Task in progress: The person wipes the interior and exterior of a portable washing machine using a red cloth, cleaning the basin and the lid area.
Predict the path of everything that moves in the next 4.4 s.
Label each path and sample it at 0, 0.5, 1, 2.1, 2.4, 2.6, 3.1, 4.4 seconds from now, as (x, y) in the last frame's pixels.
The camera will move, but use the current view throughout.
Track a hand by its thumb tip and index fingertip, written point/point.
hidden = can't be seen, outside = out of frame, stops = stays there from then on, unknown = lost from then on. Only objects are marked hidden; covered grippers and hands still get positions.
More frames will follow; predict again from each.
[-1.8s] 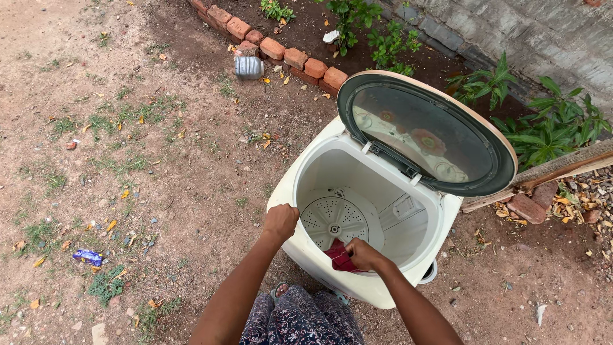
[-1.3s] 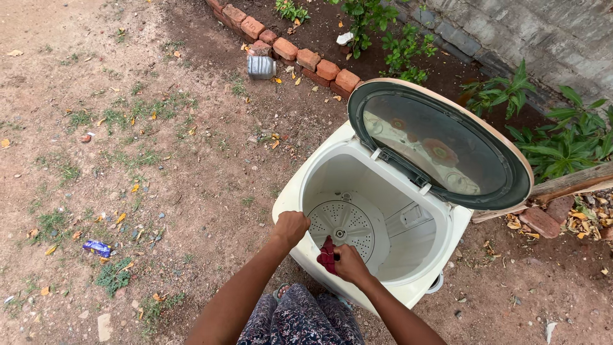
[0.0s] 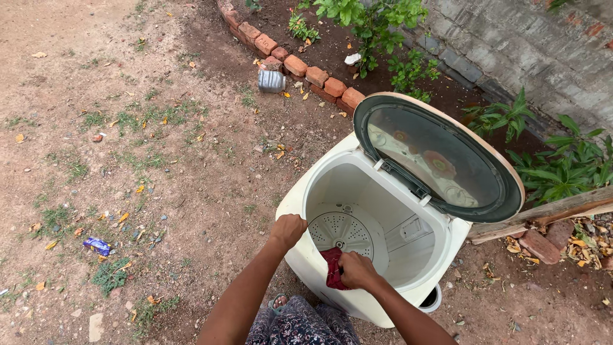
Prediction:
red cloth: (333, 267) (323, 253) (312, 238) (316, 240) (326, 251) (324, 247) (318, 237) (314, 228)
right hand: (349, 274)/(348, 275) (326, 254)/(329, 255) (307, 235)/(315, 239) (309, 240)/(310, 239) (319, 251)/(320, 253) (319, 248)/(320, 252) (314, 235)/(315, 237) (308, 223)/(313, 221)

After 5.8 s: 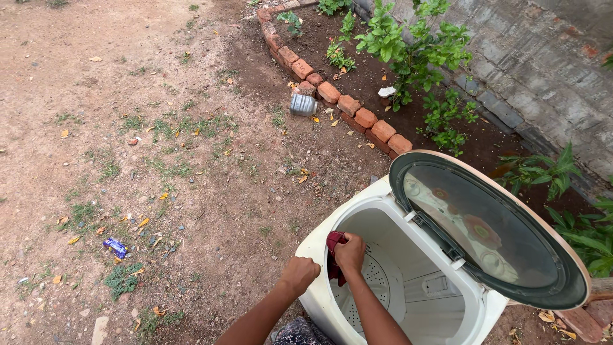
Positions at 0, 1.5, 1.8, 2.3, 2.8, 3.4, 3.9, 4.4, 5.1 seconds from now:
red cloth: (333, 253) (336, 272) (342, 283) (361, 225) (351, 230) (331, 255) (349, 244) (369, 224) (335, 238)
left hand: (307, 273)/(309, 275) (306, 279)/(307, 279) (310, 279)/(303, 275) (315, 253)/(309, 245) (311, 259)/(308, 245) (313, 256)/(308, 242) (315, 256)/(306, 245) (315, 253)/(306, 242) (311, 257)/(308, 239)
right hand: (337, 240)/(338, 240) (332, 258)/(330, 261) (340, 265)/(338, 261) (374, 201)/(365, 204) (367, 210)/(363, 218) (334, 253)/(328, 255) (364, 228)/(362, 232) (387, 205)/(389, 212) (339, 236)/(338, 237)

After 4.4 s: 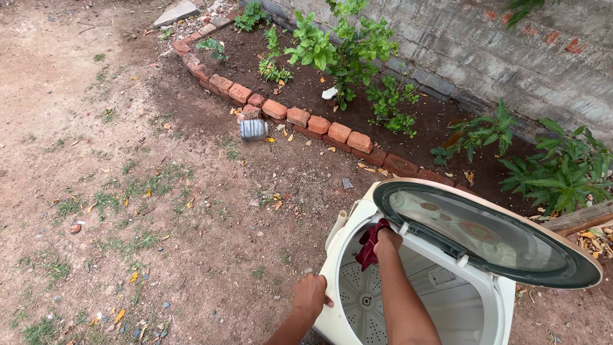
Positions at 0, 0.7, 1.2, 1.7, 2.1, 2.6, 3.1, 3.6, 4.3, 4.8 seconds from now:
red cloth: (370, 244) (344, 274) (357, 319) (341, 226) (332, 263) (355, 296) (364, 314) outside outside (385, 344)
left hand: (333, 302)/(319, 292) (330, 308)/(320, 290) (330, 307)/(317, 294) (314, 304)/(315, 283) (295, 304)/(293, 279) (335, 277)/(338, 263) (355, 280)/(357, 266) (353, 278)/(356, 265) (331, 287)/(339, 276) (317, 326)/(327, 309)
right hand: (381, 221)/(384, 225) (348, 271)/(346, 272) (354, 309)/(357, 310) (337, 240)/(343, 222) (332, 274)/(332, 256) (334, 310)/(334, 287) (334, 322)/(331, 300) outside outside (388, 336)/(381, 319)

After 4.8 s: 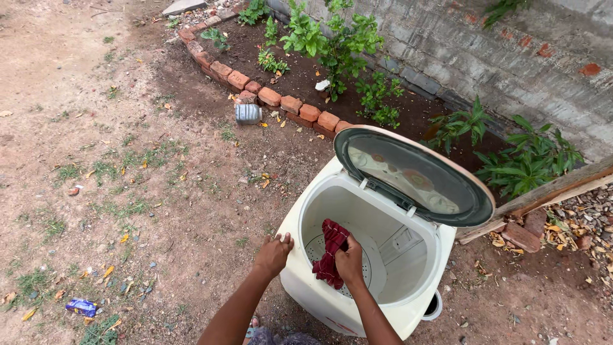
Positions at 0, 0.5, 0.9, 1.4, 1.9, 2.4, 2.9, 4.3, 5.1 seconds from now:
red cloth: (330, 252) (301, 229) (300, 225) (306, 265) (301, 243) (310, 231) (305, 241) (301, 200) (295, 239)
left hand: (280, 246)/(291, 236) (249, 263)/(261, 255) (262, 239)/(272, 230) (278, 235)/(292, 220) (279, 237)/(293, 223) (276, 232)/(293, 222) (288, 211)/(288, 209) (264, 233)/(271, 229) (276, 228)/(288, 216)
right hand: (333, 245)/(330, 232) (299, 209)/(305, 203) (305, 231)/(304, 226) (308, 273)/(309, 270) (304, 227)/(311, 222) (314, 201)/(318, 196) (306, 236)/(313, 234) (304, 200)/(305, 190) (296, 245)/(292, 244)

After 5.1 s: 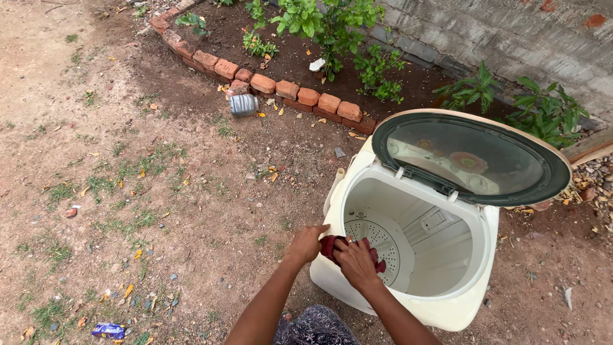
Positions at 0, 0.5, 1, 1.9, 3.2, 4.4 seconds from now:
red cloth: (341, 250) (353, 248) (352, 281) (299, 258) (328, 265) (321, 270)
left hand: (319, 243)/(328, 227) (317, 237)/(322, 214) (317, 244)/(319, 227) (277, 246)/(290, 240) (331, 252)/(331, 249) (335, 251)/(334, 249)
right hand: (344, 257)/(338, 256) (333, 253)/(331, 251) (345, 288)/(346, 295) (382, 233)/(374, 231) (356, 270)/(357, 257) (355, 268)/(357, 257)

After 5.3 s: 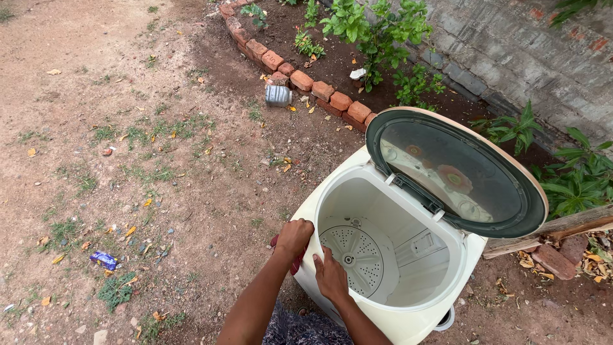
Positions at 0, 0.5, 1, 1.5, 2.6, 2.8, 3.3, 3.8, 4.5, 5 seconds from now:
red cloth: (289, 251) (287, 252) (291, 251) (299, 252) (293, 246) (295, 249) (295, 242) (288, 248) (288, 228) (290, 229)
left hand: (305, 232)/(303, 232) (301, 235)/(303, 230) (305, 235)/(305, 237) (297, 228)/(298, 233) (286, 225)/(285, 226) (285, 225)/(284, 225) (292, 223)/(291, 224) (281, 236)/(284, 234) (296, 231)/(294, 221) (295, 243)/(293, 235)
right hand: (316, 254)/(323, 247) (315, 255)/(323, 246) (314, 256)/(322, 249) (315, 258)/(322, 251) (346, 266)/(368, 247) (331, 272)/(347, 248) (332, 268)/(352, 244) (330, 270)/(349, 244) (331, 269)/(348, 244) (334, 267)/(351, 247)

